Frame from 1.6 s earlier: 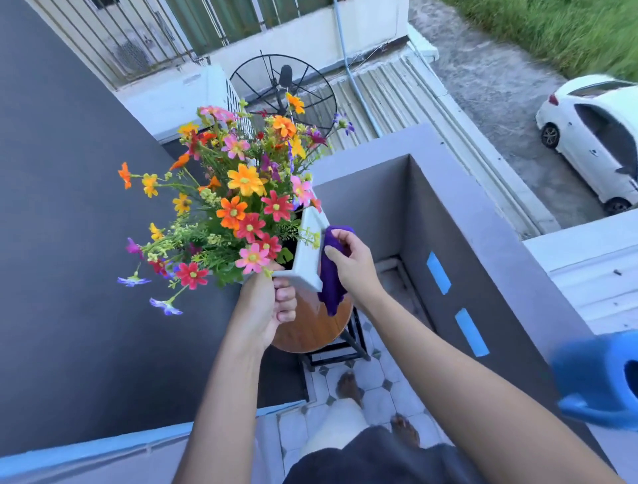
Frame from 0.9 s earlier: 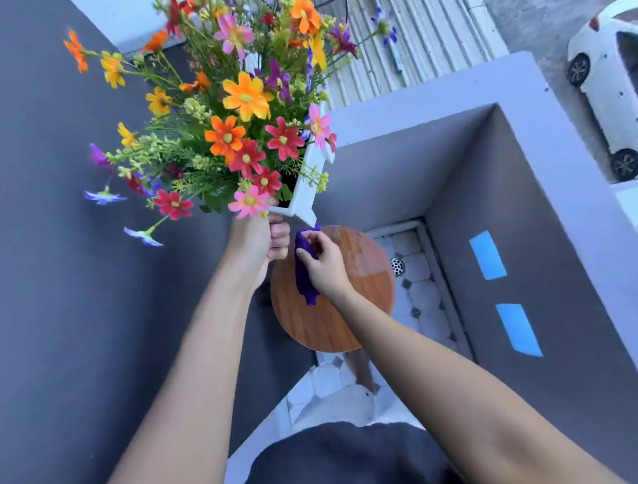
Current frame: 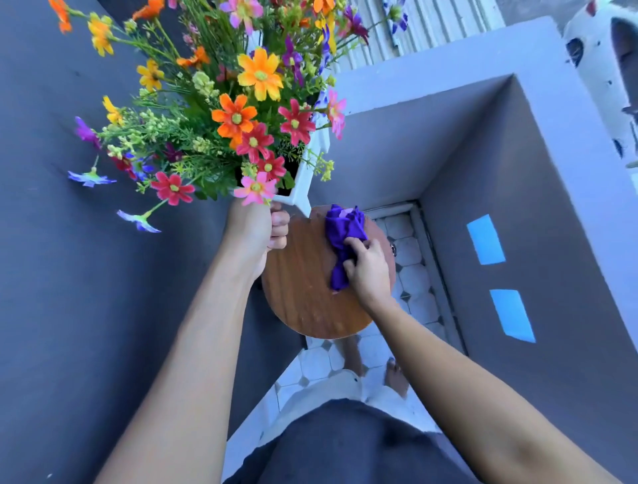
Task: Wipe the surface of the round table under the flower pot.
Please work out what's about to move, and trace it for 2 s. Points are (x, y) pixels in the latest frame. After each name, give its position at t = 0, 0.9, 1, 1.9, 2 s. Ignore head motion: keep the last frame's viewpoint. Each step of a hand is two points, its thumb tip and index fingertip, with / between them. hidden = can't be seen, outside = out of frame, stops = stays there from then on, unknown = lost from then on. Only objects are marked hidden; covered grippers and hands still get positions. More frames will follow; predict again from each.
white pot of colorful flowers: (244, 120) (255, 136) (258, 143) (258, 152) (263, 153)
purple rag: (343, 237) (300, 253) (287, 273) (352, 268) (337, 266)
left hand: (269, 203)/(271, 208) (272, 208)/(282, 220) (270, 211)/(281, 219) (276, 221)/(277, 229) (279, 221)/(283, 231)
right hand: (354, 265)/(347, 244) (286, 290)/(286, 272) (278, 308)/(277, 292) (338, 292)/(348, 266) (327, 293)/(331, 269)

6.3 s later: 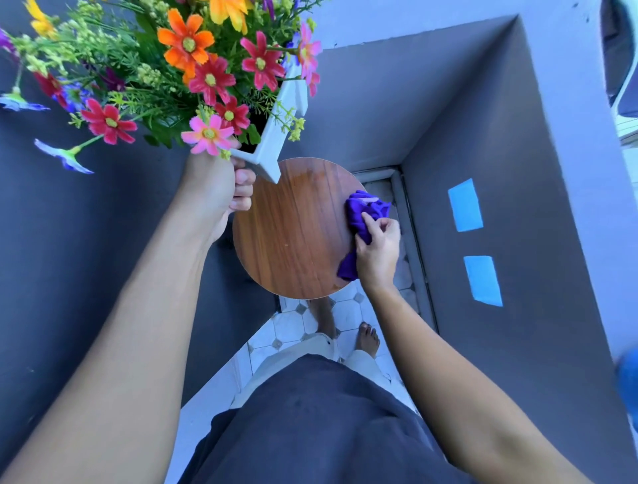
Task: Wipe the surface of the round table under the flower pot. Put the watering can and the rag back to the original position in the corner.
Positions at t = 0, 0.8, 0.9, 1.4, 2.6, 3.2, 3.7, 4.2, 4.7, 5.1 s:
white pot of colorful flowers: hidden hidden hidden (229, 93) (295, 230) (319, 243) stops
purple rag: (363, 222) (300, 180) (331, 172) (295, 238) (418, 308) (490, 299) outside outside outside outside
blue watering can: (629, 384) (629, 384) (629, 384) (629, 384) (629, 384) (629, 384) (629, 384) outside outside (458, 264)
right hand: (357, 239)/(361, 219) (305, 188)/(300, 169) (334, 186)/(335, 166) (293, 270)/(284, 248) (431, 298)/(425, 289) (510, 287)/(504, 270) outside outside outside outside

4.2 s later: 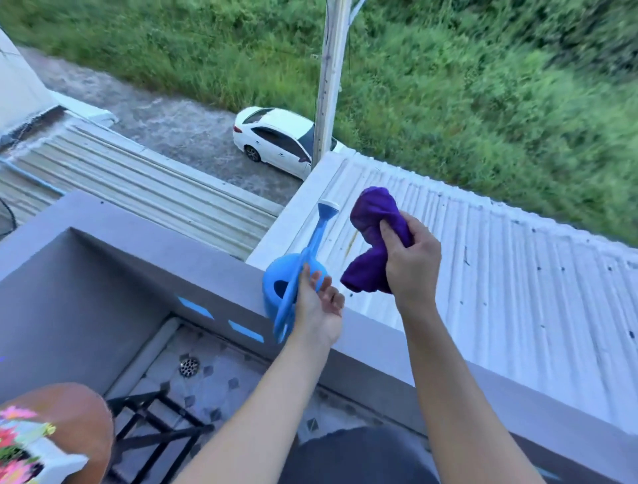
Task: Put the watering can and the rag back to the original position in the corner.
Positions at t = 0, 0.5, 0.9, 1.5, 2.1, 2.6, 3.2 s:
purple rag: (377, 239) (355, 252) (203, 299) (202, 359) (186, 340) (169, 343) (163, 353)
blue watering can: (291, 285) (262, 300) (166, 356) (183, 369) (181, 359) (183, 366) (183, 366)
left hand: (312, 260)/(325, 272) (246, 264)/(266, 268) (171, 337)/(174, 346) (180, 363)/(178, 369) (174, 351)/(175, 353) (160, 343)/(162, 342) (167, 354)/(158, 357)
right hand: (385, 227)/(384, 217) (366, 237)/(364, 228) (207, 282)/(199, 274) (199, 350)/(195, 349) (180, 334)/(180, 335) (170, 345)/(165, 338) (173, 351)/(170, 347)

